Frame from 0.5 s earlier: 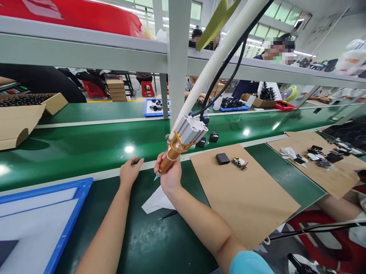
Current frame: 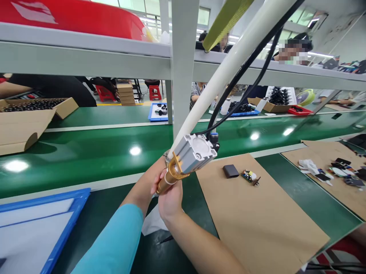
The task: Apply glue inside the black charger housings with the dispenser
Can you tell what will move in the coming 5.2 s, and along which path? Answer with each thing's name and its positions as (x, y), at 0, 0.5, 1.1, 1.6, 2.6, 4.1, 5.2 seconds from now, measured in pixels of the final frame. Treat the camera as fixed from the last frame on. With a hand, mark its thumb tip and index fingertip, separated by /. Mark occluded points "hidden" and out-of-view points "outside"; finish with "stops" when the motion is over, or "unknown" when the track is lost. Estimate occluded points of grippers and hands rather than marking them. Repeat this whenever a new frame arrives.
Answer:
gold and silver glue dispenser: (182, 164) (182, 159) (187, 155) (188, 157) (189, 166) (188, 169) (189, 165)
black charger housing: (188, 158) (152, 160) (130, 205) (119, 217) (129, 218) (138, 223) (126, 225)
right hand: (173, 170)/(163, 178) (172, 171)/(162, 178) (171, 171)/(162, 180) (170, 173)/(161, 181) (170, 183)/(155, 185) (166, 189)/(150, 191) (170, 183)/(154, 188)

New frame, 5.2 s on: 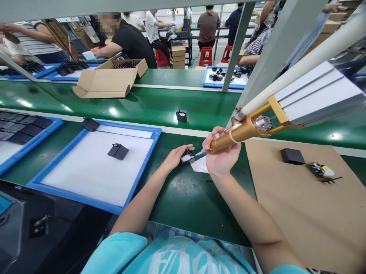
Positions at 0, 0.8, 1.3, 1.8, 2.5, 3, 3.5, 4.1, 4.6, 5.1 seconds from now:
gold and silver glue dispenser: (270, 119) (268, 118) (267, 117) (271, 119) (270, 120) (266, 125) (276, 125) (266, 114) (257, 118) (254, 123)
black charger housing: (187, 157) (192, 158) (186, 157) (161, 159) (124, 151) (112, 144) stops
black charger housing: (181, 116) (181, 116) (181, 116) (181, 116) (181, 116) (181, 116) (182, 145) (182, 168) (180, 165) (190, 155)
left hand: (186, 146)/(192, 146) (193, 157)/(197, 154) (185, 147)/(183, 138) (162, 150)/(162, 135) (131, 151)/(121, 135) (129, 120)/(111, 107) unknown
right hand: (237, 134)/(222, 134) (238, 133)/(225, 131) (239, 131)/(226, 131) (239, 132)/(228, 131) (238, 133)/(227, 132) (243, 131)/(228, 129) (243, 129)/(229, 128) (241, 130)/(229, 130) (236, 132)/(225, 130) (234, 136)/(221, 132)

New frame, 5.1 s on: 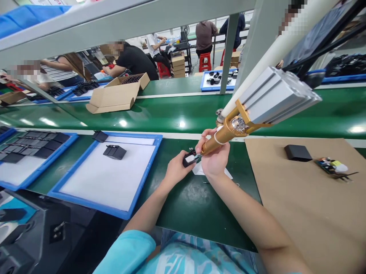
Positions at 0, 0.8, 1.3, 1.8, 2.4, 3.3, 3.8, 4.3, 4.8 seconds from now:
gold and silver glue dispenser: (241, 122) (255, 121) (256, 121) (255, 121) (256, 121) (255, 123) (257, 119) (257, 116) (253, 116)
left hand: (193, 164)/(189, 158) (192, 164)/(189, 154) (192, 164)/(189, 154) (191, 164)/(190, 154) (190, 164)/(190, 154) (199, 167)/(195, 156) (193, 164)/(191, 156) (186, 151)/(192, 149) (192, 159)/(193, 154)

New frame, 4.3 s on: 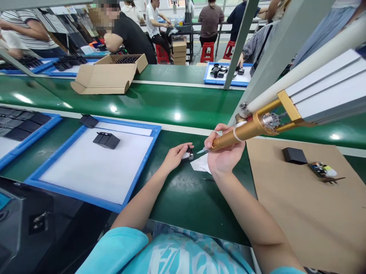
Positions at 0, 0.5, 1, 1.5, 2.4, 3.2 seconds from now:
gold and silver glue dispenser: (279, 117) (272, 116) (279, 115) (283, 115) (275, 117) (255, 122)
black charger housing: (186, 153) (191, 156) (187, 152) (177, 156) (120, 139) (113, 140)
left hand: (187, 146)/(192, 144) (192, 154)/(193, 150) (193, 155)/(190, 146) (174, 143)/(189, 140) (125, 140)/(118, 131) (122, 142)/(107, 131)

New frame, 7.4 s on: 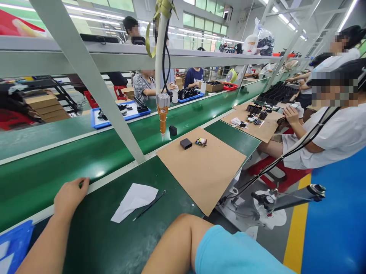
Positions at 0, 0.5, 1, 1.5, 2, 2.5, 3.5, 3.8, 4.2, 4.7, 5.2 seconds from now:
black charger housing: (173, 131) (173, 131) (173, 131) (173, 131) (173, 131) (173, 131) (173, 131) (173, 131) (173, 131) (102, 166) (100, 188)
white tissue: (135, 200) (135, 200) (135, 200) (135, 200) (135, 200) (140, 194) (119, 213) (128, 211) (147, 209) hidden hidden
left hand: (90, 177)/(90, 180) (108, 165)/(104, 159) (105, 166)/(95, 162) (114, 168)/(109, 163) (108, 168)/(101, 166) (101, 166)/(102, 164) (71, 186)/(92, 193) (106, 197)/(134, 202) (141, 215)/(148, 194) (101, 171)/(87, 162) (98, 203)/(89, 188)

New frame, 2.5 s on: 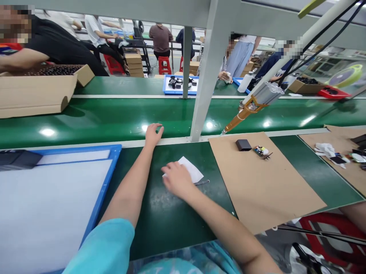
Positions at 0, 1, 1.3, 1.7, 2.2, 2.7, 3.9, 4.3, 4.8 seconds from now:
black charger housing: (218, 123) (218, 123) (218, 123) (218, 123) (158, 127) (154, 143) (145, 144) (143, 141) (147, 151)
white tissue: (188, 170) (175, 179) (181, 181) (190, 186) hidden hidden (249, 174) stops
white tissue: hidden hidden hidden hidden hidden hidden (176, 148) (136, 232) (202, 152)
left hand: (163, 128)/(162, 126) (151, 138)/(159, 149) (177, 164)/(187, 176) (190, 192)/(195, 174) (162, 133)/(155, 120) (155, 156)/(152, 142) (152, 149)/(143, 140) (153, 149)/(142, 138) (181, 169)/(179, 164)
right hand: (165, 179)/(162, 175) (179, 174)/(175, 167) (187, 176)/(181, 175) (202, 192)/(196, 189) unknown

